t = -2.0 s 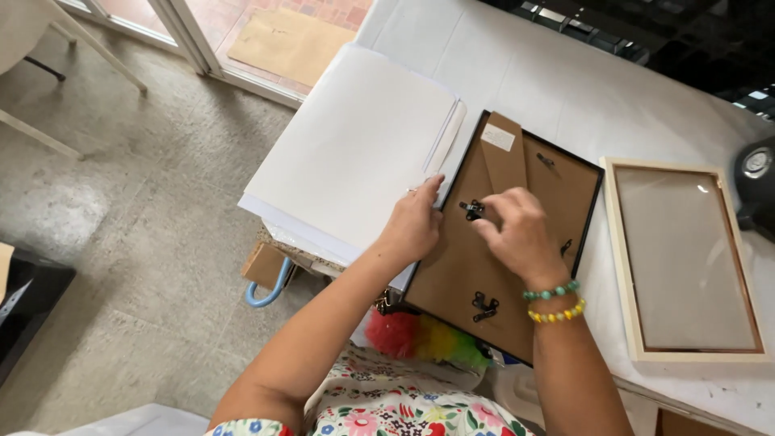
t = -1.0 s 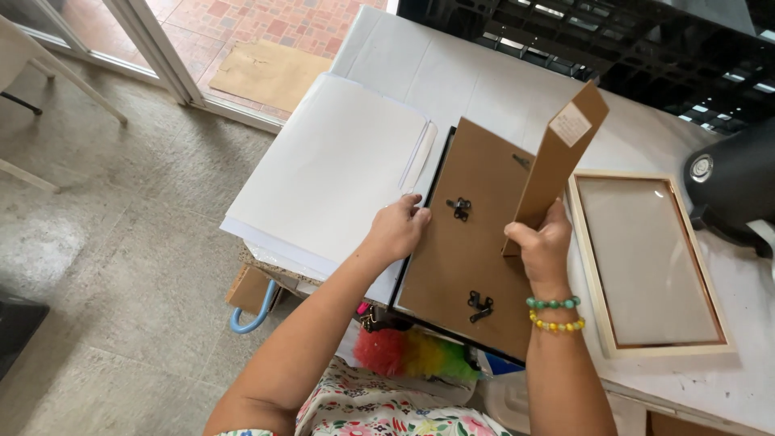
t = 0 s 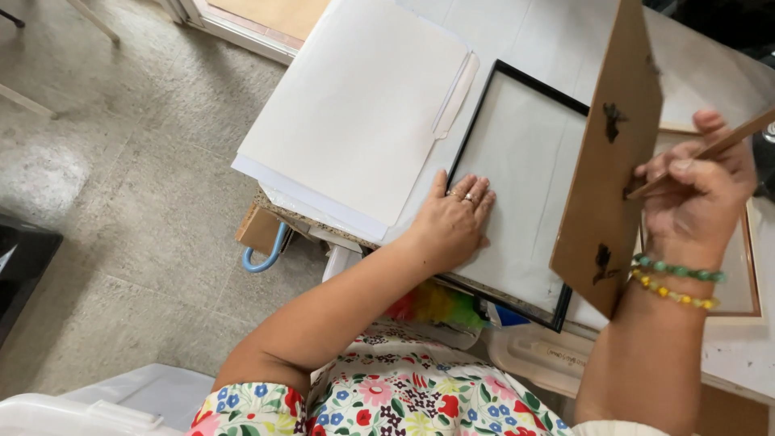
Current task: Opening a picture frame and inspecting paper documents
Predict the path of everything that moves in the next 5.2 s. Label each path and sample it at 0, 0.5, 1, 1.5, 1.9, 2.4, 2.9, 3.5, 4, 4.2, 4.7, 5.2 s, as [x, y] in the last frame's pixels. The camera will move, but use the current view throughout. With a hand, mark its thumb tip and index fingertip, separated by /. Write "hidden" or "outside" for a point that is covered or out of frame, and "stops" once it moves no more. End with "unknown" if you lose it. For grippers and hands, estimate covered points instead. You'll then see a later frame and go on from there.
brown frame backing board with stand: [609, 157] [676, 197] [660, 226] stops
white paper folder: [357, 111] [357, 111] [357, 111] [357, 111] [357, 111] [362, 92] [317, 60] [286, 54] [242, 9] [232, 5] [231, 10] [226, 12]
left hand: [492, 238]/[496, 191] [496, 289]/[512, 254] [322, 214]/[329, 117] [308, 199]/[307, 114] [324, 209]/[312, 113] [321, 178]/[322, 108] [289, 129]/[294, 90] [279, 116]/[288, 114] [245, 83]/[271, 113] [239, 92]/[267, 128] [241, 119]/[250, 99] [238, 117]/[248, 94]
right hand: [675, 164]/[698, 119] [723, 190]/[759, 156] [679, 208]/[722, 178] [645, 206]/[665, 175] [425, 190]/[437, 143] [449, 152]/[461, 116] [384, 225]/[371, 170] [384, 225]/[379, 186] [402, 108]/[405, 86] [413, 53]/[420, 21] [393, 44]/[404, 7] [409, 2]/[410, 1]

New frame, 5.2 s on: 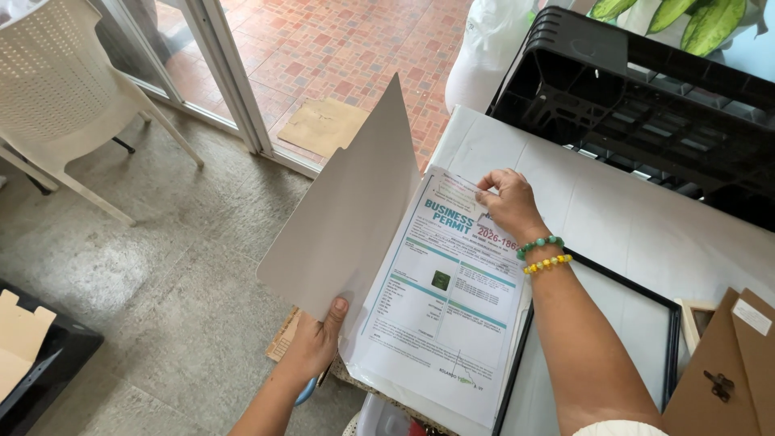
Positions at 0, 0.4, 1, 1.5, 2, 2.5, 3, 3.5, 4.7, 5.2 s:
white paper folder: [351, 224] [352, 222] [352, 222] [350, 222] [351, 221] [354, 221] [357, 218] [370, 219] [398, 233] [396, 234]
business permit document: [442, 293] [441, 298] [441, 299] [440, 298] [441, 297] [442, 299] [444, 304] [449, 307] [443, 312] [439, 315]
left hand: [341, 298]/[345, 269] [340, 298]/[343, 269] [339, 298]/[343, 266] [339, 296]/[341, 266] [339, 296]/[340, 268] [343, 297]/[345, 269] [345, 298]/[347, 271] [351, 301]/[352, 276] [365, 303]/[373, 269] [371, 300]/[379, 271]
right hand: [478, 194]/[479, 194] [487, 195]/[483, 197] [487, 196]/[483, 197] [489, 195]/[482, 195] [489, 194]/[484, 197] [493, 190]/[494, 198] [498, 192]/[504, 203] [504, 197]/[507, 208] [496, 256]/[506, 224] [520, 263]/[530, 234]

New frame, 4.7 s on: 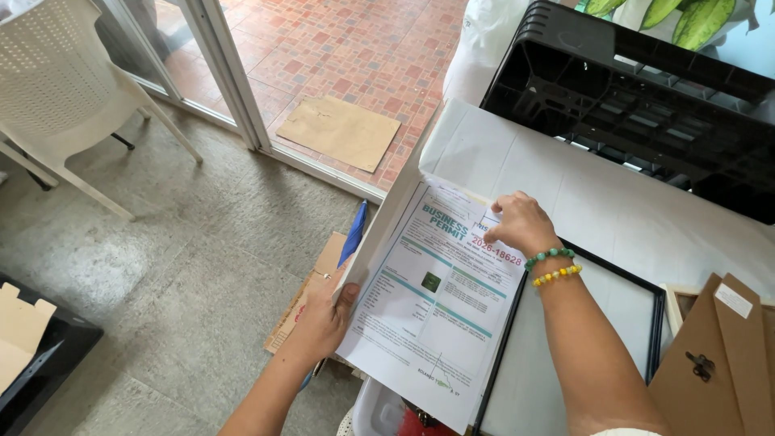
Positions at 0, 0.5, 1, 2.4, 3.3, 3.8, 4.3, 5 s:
white paper folder: [387, 218] [387, 221] [387, 221] [383, 225] [381, 222] [354, 220] [350, 215] [438, 222]
business permit document: [432, 297] [429, 299] [429, 299] [449, 299] [455, 298] [455, 299] [462, 297] [484, 313]
left hand: [355, 284]/[363, 253] [360, 281]/[369, 254] [360, 283]/[371, 275] [354, 285]/[364, 261] [337, 285]/[330, 253] [303, 276]/[300, 264] [297, 271]/[298, 280] [388, 305]/[400, 273]
right hand: [485, 243]/[495, 213] [509, 250]/[518, 222] [521, 239]/[528, 233] [544, 231]/[547, 221] [553, 244]/[556, 223] [534, 241]/[540, 232] [553, 231]/[556, 235] [598, 252]/[603, 254]

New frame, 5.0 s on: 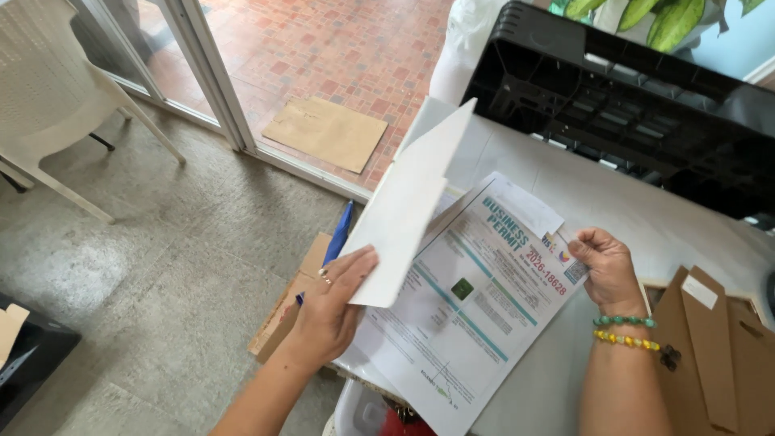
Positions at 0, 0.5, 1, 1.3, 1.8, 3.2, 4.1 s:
white paper folder: [406, 206] [439, 253] [449, 240] stops
business permit document: [463, 303] [480, 335] [480, 336] [481, 324] [523, 305] [480, 324] [468, 316]
left hand: [360, 289]/[371, 258] [457, 352]/[465, 266] [545, 235]/[521, 229] [531, 213]/[530, 196] [623, 188]/[625, 185] [444, 224]/[443, 209] [434, 232]/[440, 213]
right hand: [571, 241]/[575, 243] [563, 270]/[573, 268] [569, 278]/[576, 282] [573, 280]/[577, 286] [647, 284]/[656, 256] [545, 314]/[570, 280] [447, 226]/[449, 205]

